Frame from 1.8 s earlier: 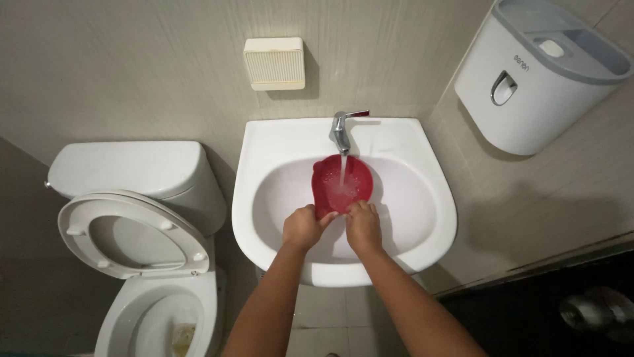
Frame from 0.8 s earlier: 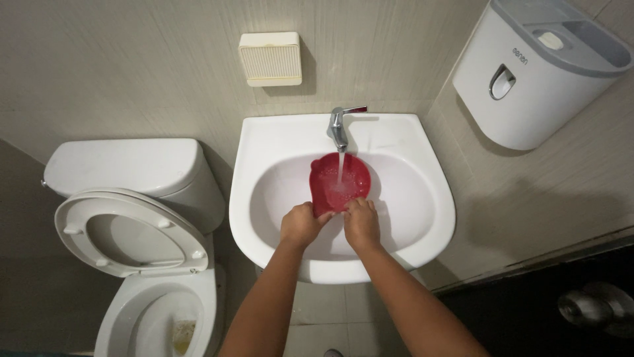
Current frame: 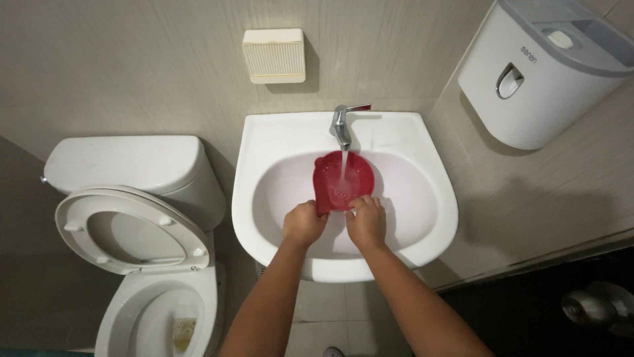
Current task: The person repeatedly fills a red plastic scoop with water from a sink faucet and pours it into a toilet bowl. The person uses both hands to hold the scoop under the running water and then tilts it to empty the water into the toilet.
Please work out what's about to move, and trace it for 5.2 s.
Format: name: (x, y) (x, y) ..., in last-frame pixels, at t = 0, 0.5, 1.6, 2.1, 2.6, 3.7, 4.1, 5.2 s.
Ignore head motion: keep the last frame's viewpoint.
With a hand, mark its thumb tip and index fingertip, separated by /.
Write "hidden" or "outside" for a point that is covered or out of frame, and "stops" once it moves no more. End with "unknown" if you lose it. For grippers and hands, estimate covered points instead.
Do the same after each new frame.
red plastic scoop: (344, 180) (346, 180) (339, 174) (336, 175) (312, 177) (185, 231) (123, 219) (56, 202)
chrome faucet lever: (356, 108) (356, 108) (341, 115) (331, 115) stops
left hand: (327, 213)/(318, 214) (329, 214)/(319, 215) (328, 205)/(317, 209) (320, 211)/(314, 212) (294, 211)/(291, 209) (160, 258)/(161, 270) (98, 219)/(107, 223) (79, 203)/(86, 185)
right hand: (348, 213)/(351, 205) (349, 198)/(350, 193) (328, 143)/(350, 110) (333, 202)/(331, 184) (307, 212)/(313, 204) (187, 273)/(198, 264) (127, 258)/(137, 246) (67, 229)/(64, 214)

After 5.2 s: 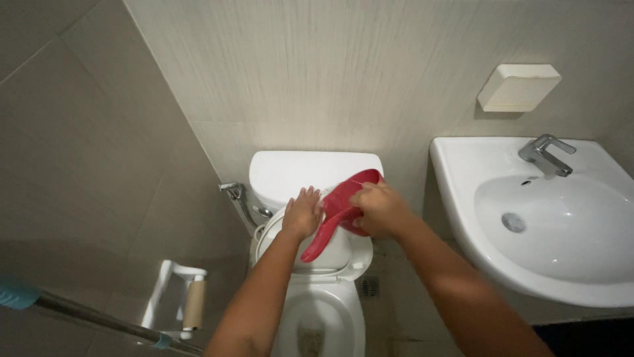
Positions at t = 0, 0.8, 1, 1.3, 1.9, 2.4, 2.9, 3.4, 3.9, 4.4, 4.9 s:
red plastic scoop: (352, 200) (355, 203) (357, 199) (366, 196) (421, 244) (446, 336) (405, 257) (360, 198) (371, 193) (389, 183) (459, 179)
left hand: (321, 205)/(318, 191) (318, 210)/(314, 192) (319, 209)/(315, 190) (317, 212)/(314, 191) (354, 251)/(351, 226) (371, 305)/(366, 281) (353, 256)/(347, 232) (323, 206)/(320, 185) (330, 219)/(320, 190) (329, 218)/(322, 192) (367, 193)/(357, 170)
right hand: (362, 226)/(358, 212) (349, 235)/(353, 219) (356, 229)/(357, 213) (362, 226)/(369, 216) (421, 276)/(427, 264) outside/(456, 350) (410, 291)/(405, 274) (356, 230)/(355, 215) (359, 221)/(347, 212) (360, 211)/(362, 210) (438, 208)/(443, 197)

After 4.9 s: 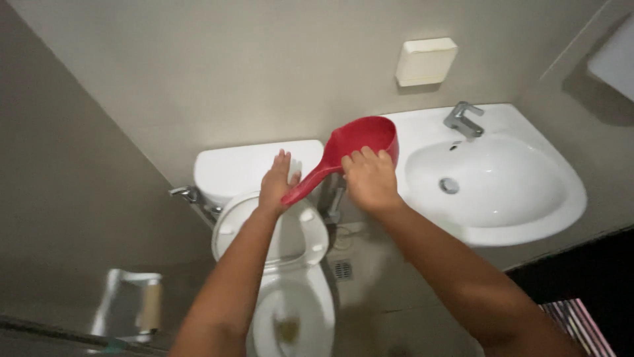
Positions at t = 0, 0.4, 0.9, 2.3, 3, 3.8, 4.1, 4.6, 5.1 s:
red plastic scoop: (361, 147) (445, 139) (480, 157) (509, 156) (509, 152) (491, 167) (490, 169) (496, 168) (491, 169)
chrome faucet lever: (473, 108) (473, 108) (473, 108) (511, 105) (520, 97) stops
left hand: (297, 174)/(286, 152) (373, 134)/(359, 114) (459, 166)/(446, 142) (491, 172)/(475, 154) (484, 170)/(473, 154) (475, 179)/(465, 172) (474, 183)/(465, 173) (482, 191)/(476, 158) (493, 187)/(475, 160)
right hand: (347, 177)/(350, 166) (441, 173)/(437, 169) (464, 181)/(462, 183) (513, 128)/(515, 103) (537, 123)/(524, 99) (503, 182)/(507, 152) (505, 186)/(511, 155) (510, 183)/(508, 155) (504, 184)/(502, 158)

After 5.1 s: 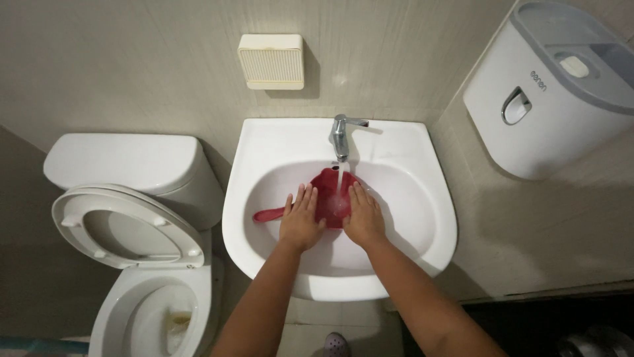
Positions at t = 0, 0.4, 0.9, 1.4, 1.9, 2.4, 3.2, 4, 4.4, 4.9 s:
right hand: (347, 217)/(353, 186) (346, 218)/(353, 189) (347, 221)/(357, 204) (345, 219)/(357, 202) (345, 217)/(355, 200) (345, 218)/(356, 202) (344, 219)/(354, 199) (335, 221)/(342, 194) (335, 221)/(342, 193) (342, 219)/(348, 194)

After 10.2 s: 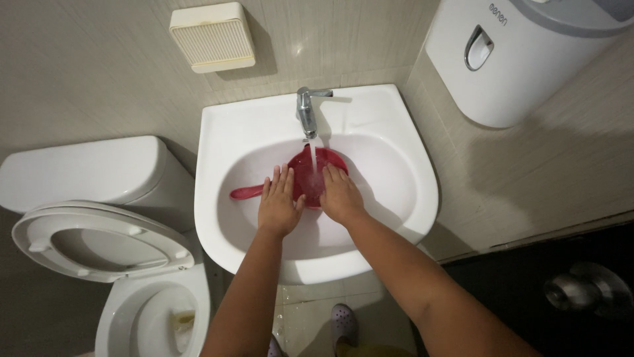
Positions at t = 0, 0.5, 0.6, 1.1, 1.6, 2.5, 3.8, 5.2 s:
chrome faucet lever: (318, 93) (318, 93) (318, 93) (318, 93) (318, 93) (318, 93) (304, 99) (306, 99)
left hand: (303, 196)/(289, 168) (303, 197)/(291, 167) (304, 196)/(290, 167) (304, 197)/(290, 167) (306, 197)/(292, 164) (310, 149)/(290, 117) (300, 151)/(288, 114) (301, 180)/(299, 167)
right hand: (325, 193)/(327, 167) (320, 189)/(326, 168) (320, 188)/(326, 166) (320, 189)/(327, 167) (320, 190)/(325, 163) (317, 141)/(329, 105) (302, 151)/(302, 108) (316, 178)/(324, 175)

